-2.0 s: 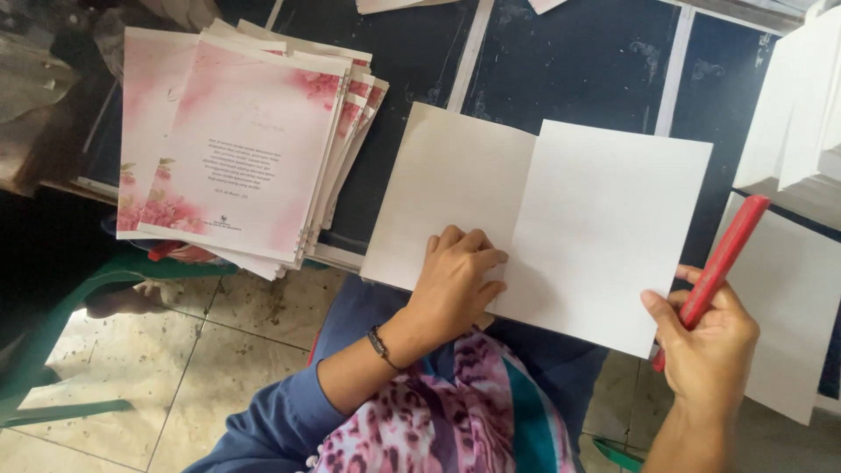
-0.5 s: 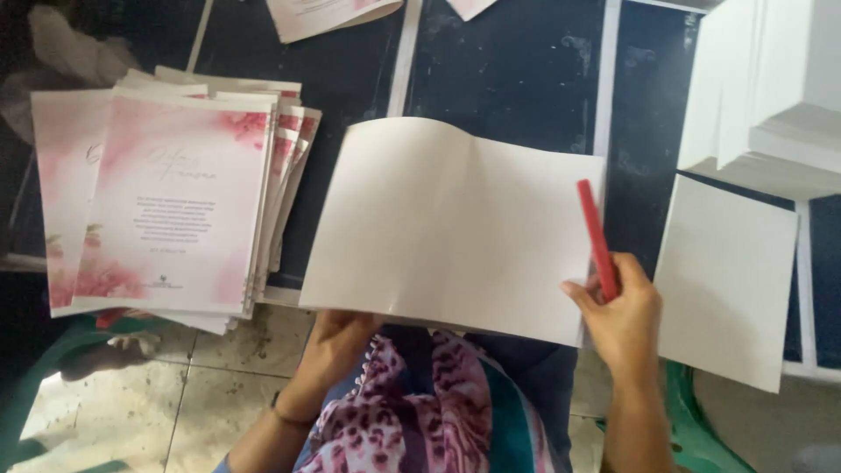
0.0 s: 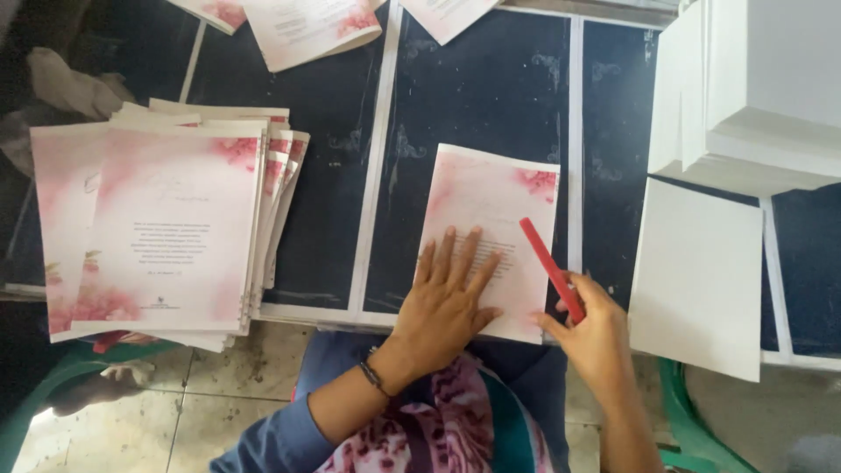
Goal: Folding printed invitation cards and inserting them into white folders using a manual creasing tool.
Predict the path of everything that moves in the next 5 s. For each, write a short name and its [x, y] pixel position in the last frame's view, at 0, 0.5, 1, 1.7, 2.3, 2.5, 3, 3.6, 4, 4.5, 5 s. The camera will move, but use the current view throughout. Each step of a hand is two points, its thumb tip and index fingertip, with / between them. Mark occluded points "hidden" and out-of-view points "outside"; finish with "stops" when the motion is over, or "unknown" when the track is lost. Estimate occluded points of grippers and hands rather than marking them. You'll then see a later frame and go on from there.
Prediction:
red creasing tool: [552, 269] [421, 308] [422, 275] [544, 216] [455, 49] [381, 1] [370, 74] [674, 233] [766, 281] [711, 274] [645, 265]
pink floral invitation card: [490, 242] [491, 240] [492, 244] [500, 245] [198, 228] [190, 225] stops
pink floral invitation card: [447, 16] [447, 16] [447, 16] [447, 16] [447, 16] outside [387, 47] [471, 214] [469, 250] [453, 264] [395, 250]
white insert sheet: [698, 276] [698, 276] [698, 276] [698, 276] [698, 276] [698, 276] [698, 276] [698, 276] [698, 273] [761, 268] [539, 248]
left hand: [499, 312]/[500, 254] [513, 381]/[513, 371] [503, 387]/[511, 370] [444, 297]/[423, 252] [134, 282]/[88, 259] [319, 310]/[325, 275] [355, 269]/[357, 240] [332, 279]/[338, 256] [327, 303]/[344, 281] [372, 290]/[372, 267] [457, 303]/[458, 281]
right hand: [532, 322]/[559, 285] [469, 305]/[459, 303] [473, 280]/[450, 256] [570, 247]/[565, 219] [459, 86]/[476, 93] [401, 40]/[413, 32] [406, 120]/[415, 128] [633, 283]/[644, 261] [701, 308]/[738, 330] [806, 336]/[826, 358] [594, 292]/[624, 259]

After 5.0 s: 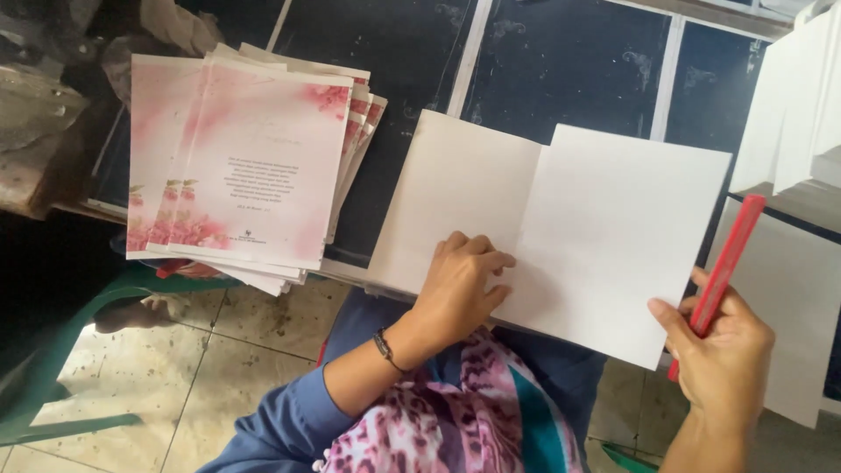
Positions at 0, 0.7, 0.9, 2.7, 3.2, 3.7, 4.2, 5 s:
red creasing tool: [719, 280] [681, 262] [661, 260] [506, 183] [597, 170] [611, 217] [444, 14] outside
pink floral invitation card: [480, 217] [516, 228] [514, 227] [559, 237] [553, 240] [559, 246] [279, 168] [195, 157]
pink floral invitation card: hidden hidden hidden hidden outside outside outside [426, 5]
white insert sheet: [611, 243] [591, 250] [585, 248] hidden hidden hidden hidden hidden
left hand: [508, 286]/[512, 265] [497, 297]/[511, 259] [498, 295]/[509, 274] [544, 374]/[585, 353] [527, 380]/[553, 358] [501, 294]/[484, 245] [157, 213]/[133, 173] [250, 230]/[250, 207]
right hand: [655, 298]/[694, 270] [622, 299]/[658, 285] [617, 300]/[649, 288] [561, 212]/[552, 190] [617, 214]/[605, 203] [632, 253]/[627, 223] [452, 57]/[466, 58] [459, 44]/[474, 57]

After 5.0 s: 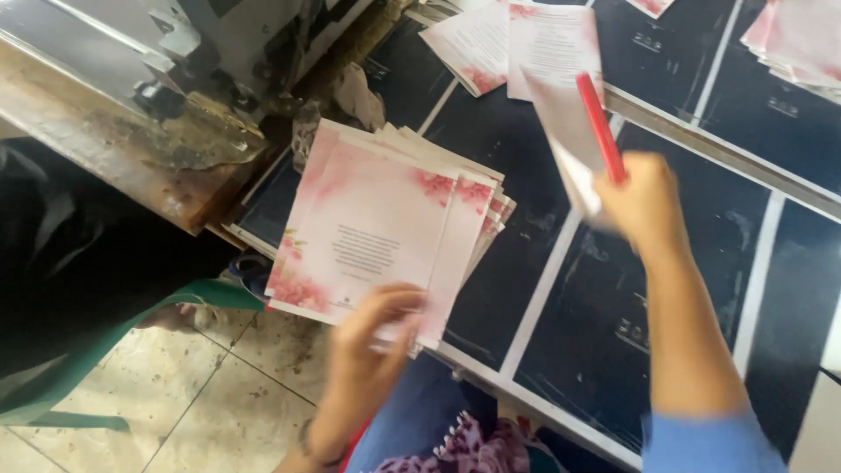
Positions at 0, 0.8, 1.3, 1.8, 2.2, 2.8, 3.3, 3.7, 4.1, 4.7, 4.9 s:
red creasing tool: [601, 129] [736, 467] outside outside [832, 470] [802, 457] [752, 420] [744, 420] [715, 394] [689, 386] [533, 391]
pink floral invitation card: [573, 142] [612, 361] [623, 371] [612, 355] [575, 340] [585, 347] [590, 351] [578, 348] [610, 345] [644, 365] [641, 367]
white insert sheet: [815, 427] [815, 427] outside [801, 425] [722, 409] [711, 406] [699, 405] [678, 397] [683, 393] hidden hidden
left hand: [416, 318]/[424, 298] [482, 354]/[507, 342] [512, 365]/[509, 339] [636, 439]/[635, 408] [590, 428]/[595, 403] [586, 431]/[596, 404] [587, 438]/[602, 415] [520, 467]/[528, 415] [605, 400]/[628, 368] outside outside
right hand: [599, 182]/[610, 196] outside outside outside [754, 463]/[781, 448] [735, 456]/[759, 440] [702, 447]/[731, 439] [702, 451]/[730, 440] [687, 426]/[703, 424] [713, 451]/[710, 425] [562, 417]/[547, 384]

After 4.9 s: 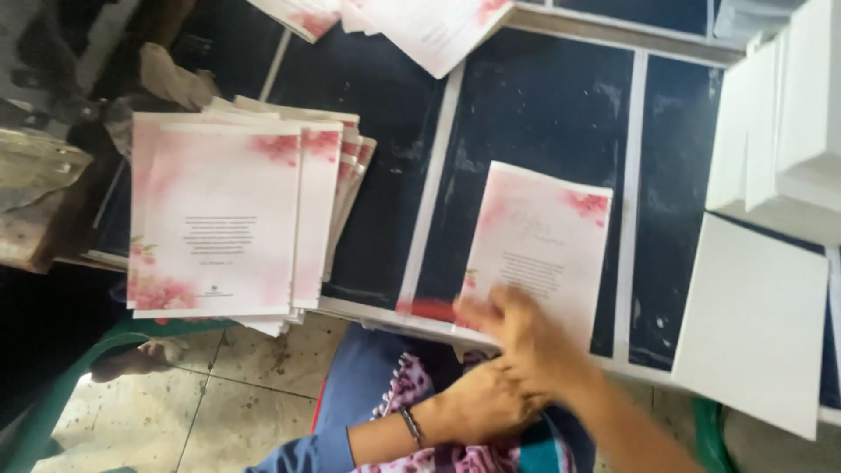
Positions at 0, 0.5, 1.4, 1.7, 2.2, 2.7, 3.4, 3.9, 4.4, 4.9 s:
red creasing tool: [444, 311] [474, 260] [612, 211] [514, 134] [421, 31] [449, 38] outside [514, 276] [644, 325] outside
pink floral invitation card: [539, 258] [536, 262] [447, 252] [248, 198] [231, 201] stops
pink floral invitation card: [440, 29] [440, 29] [440, 29] [440, 29] outside outside outside [516, 255] [516, 271] [527, 278]
left hand: [544, 413]/[553, 398] [540, 414]/[560, 402] [356, 285]/[361, 239] [163, 244]/[135, 220] [405, 279]/[409, 257] [409, 276]/[414, 258] [404, 278]/[407, 262] [476, 319]/[476, 295] [372, 304]/[395, 283] [395, 302]/[392, 278]
right hand: [476, 327]/[456, 301] [546, 270]/[538, 256] [587, 242]/[617, 216] [513, 166]/[524, 163] [444, 53]/[454, 44] [465, 72]/[479, 67] [557, 29]/[565, 22] [513, 323]/[511, 321] [646, 366]/[658, 381] [774, 358]/[823, 393]

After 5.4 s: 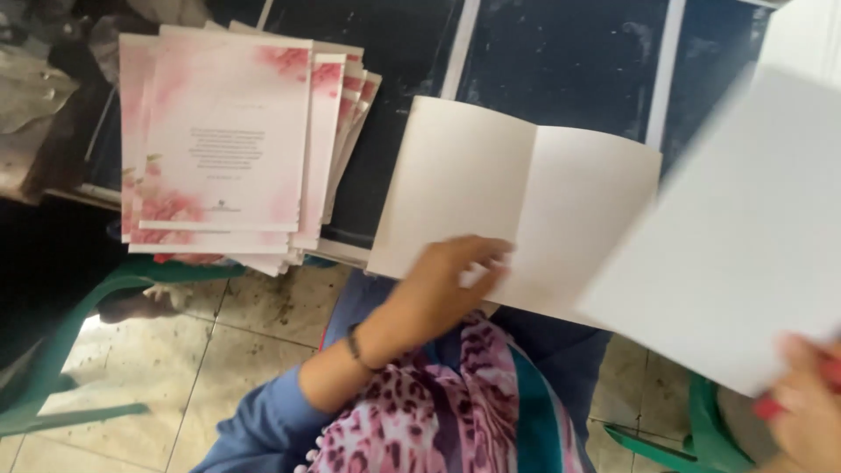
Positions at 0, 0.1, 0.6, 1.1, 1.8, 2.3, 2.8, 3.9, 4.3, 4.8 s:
red creasing tool: [795, 392] [776, 318] [712, 256] [681, 236] [664, 235] [626, 247] [462, 264] [582, 205] [622, 101] outside
pink floral invitation card: [519, 210] [485, 198] [472, 200] [508, 209] [501, 209] [558, 213] [548, 204] [544, 213] [469, 191] [204, 133]
white insert sheet: [729, 236] [670, 232] [596, 222] [591, 226] [586, 227] hidden hidden hidden hidden hidden
left hand: [502, 270]/[513, 242] [525, 285]/[528, 252] [497, 276]/[504, 253] [497, 284]/[510, 256] [402, 312]/[385, 246] [554, 278]/[559, 220] [538, 355]/[576, 337] [470, 260]/[464, 220] [385, 203]/[389, 166] [127, 197]/[80, 164]
right hand: [763, 329]/[815, 309] [716, 308]/[758, 288] [651, 278]/[677, 255] [627, 277]/[658, 267] [619, 279]/[650, 264] [595, 288]/[625, 271] [573, 280]/[548, 244] [607, 253]/[590, 220] [602, 133]/[637, 98] outside

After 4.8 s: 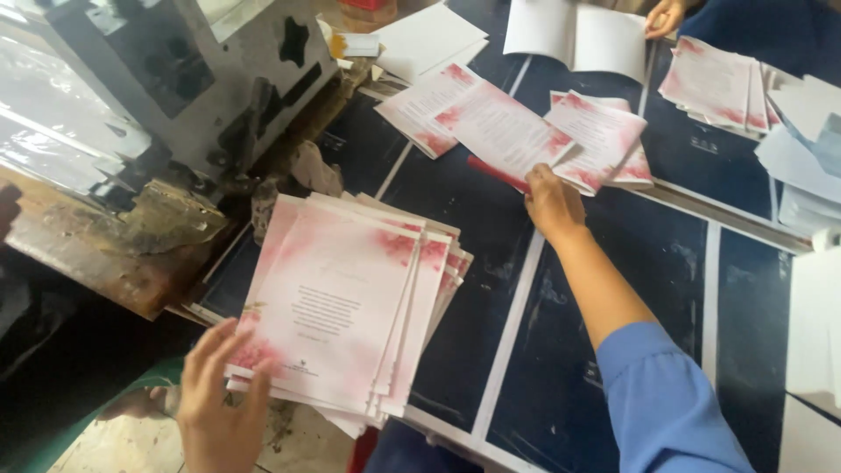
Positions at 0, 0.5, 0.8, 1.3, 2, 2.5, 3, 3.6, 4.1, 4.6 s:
red creasing tool: [501, 176] [489, 251] [452, 470] outside outside outside outside outside [732, 453] [728, 459]
pink floral invitation card: [505, 129] [493, 204] [526, 390] outside [609, 430] [616, 430] [646, 452] [579, 417] [614, 422] [599, 421]
white insert sheet: [812, 440] [812, 440] [812, 440] [812, 440] outside outside outside [672, 441] [658, 435] [645, 437]
left hand: [266, 359]/[242, 328] [408, 409]/[420, 381] [482, 440]/[486, 432] outside [443, 438]/[451, 415] [470, 441]/[460, 401] [563, 460]/[570, 444] outside/[573, 451] outside/[582, 458] outside
right hand: [531, 197]/[534, 191] [528, 271]/[534, 275] outside/[490, 459] outside outside outside unknown

